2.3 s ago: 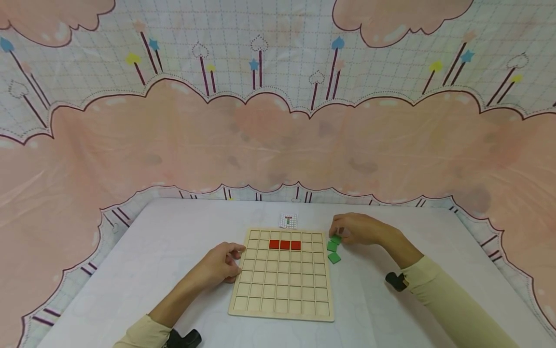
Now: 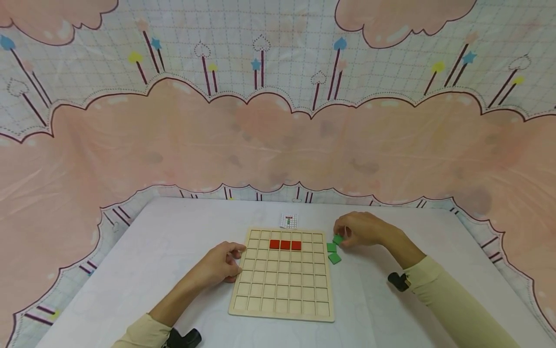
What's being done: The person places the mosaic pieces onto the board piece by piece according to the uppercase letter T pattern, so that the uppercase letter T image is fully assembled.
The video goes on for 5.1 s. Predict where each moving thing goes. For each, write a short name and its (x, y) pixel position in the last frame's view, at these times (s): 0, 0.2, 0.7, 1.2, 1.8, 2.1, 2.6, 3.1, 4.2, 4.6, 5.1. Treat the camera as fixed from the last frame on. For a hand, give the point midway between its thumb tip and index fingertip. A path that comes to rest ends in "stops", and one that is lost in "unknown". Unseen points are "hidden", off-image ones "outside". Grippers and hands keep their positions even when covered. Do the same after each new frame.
green square tile: (338, 240) (337, 240) (333, 238) (326, 238) (317, 240) (312, 241) (306, 245) (297, 249) (285, 253) stops
right hand: (333, 242) (332, 241) (328, 240) (319, 240) (309, 242) (306, 244) (297, 247) (291, 250) (279, 254) stops

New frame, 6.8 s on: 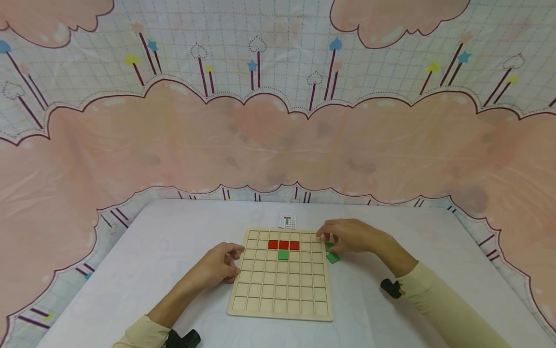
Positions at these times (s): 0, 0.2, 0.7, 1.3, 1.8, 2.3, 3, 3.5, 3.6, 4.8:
green square tile: (329, 246) (329, 246) (332, 246) (335, 245) (334, 245) (334, 245) (329, 243) (321, 242) (319, 243) (302, 248)
right hand: (317, 246) (319, 244) (326, 247) (331, 247) (330, 247) (329, 248) (323, 247) (314, 247) (312, 247) (294, 251)

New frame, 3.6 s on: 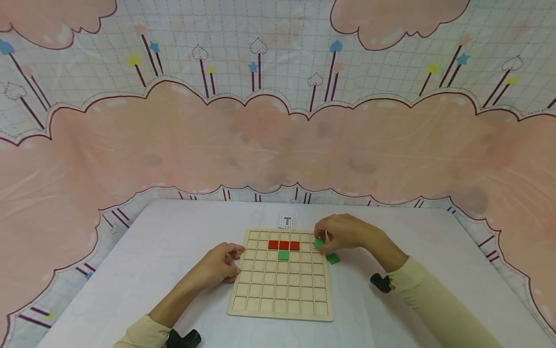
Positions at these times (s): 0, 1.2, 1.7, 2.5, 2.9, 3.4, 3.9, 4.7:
green square tile: (320, 244) (303, 249) (297, 252) (287, 260) (284, 264) stops
right hand: (312, 247) (295, 251) (290, 254) (282, 262) (279, 265) (277, 267) (282, 265) (297, 264)

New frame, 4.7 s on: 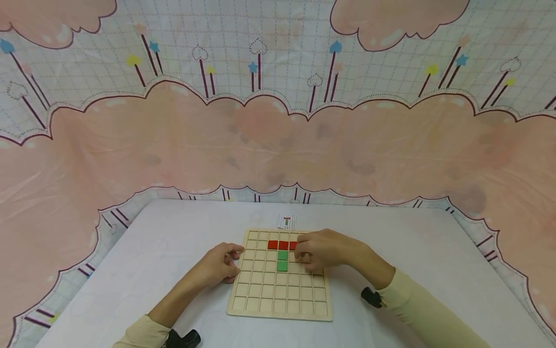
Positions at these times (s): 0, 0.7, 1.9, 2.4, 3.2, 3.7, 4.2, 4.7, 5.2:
green square tile: (331, 258) (331, 258) (334, 258) (334, 256) (333, 258) (327, 255) (318, 253) (310, 256) (304, 259)
right hand: (296, 264) (312, 259) (329, 259) (329, 259) (330, 258) (322, 256) (313, 255) (303, 258) (298, 261)

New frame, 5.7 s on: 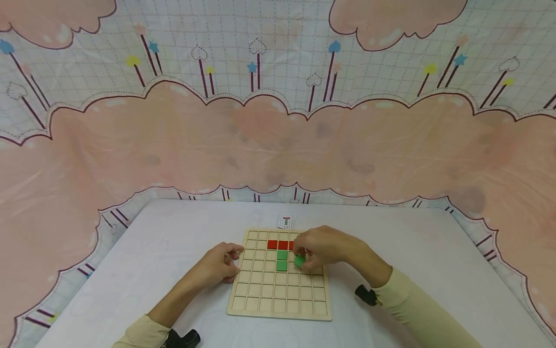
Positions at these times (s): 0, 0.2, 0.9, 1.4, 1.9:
green square tile: (299, 261) (297, 262) (290, 268) (286, 272) (283, 275)
right hand: (294, 262) (292, 263) (284, 270) (282, 273) (277, 275)

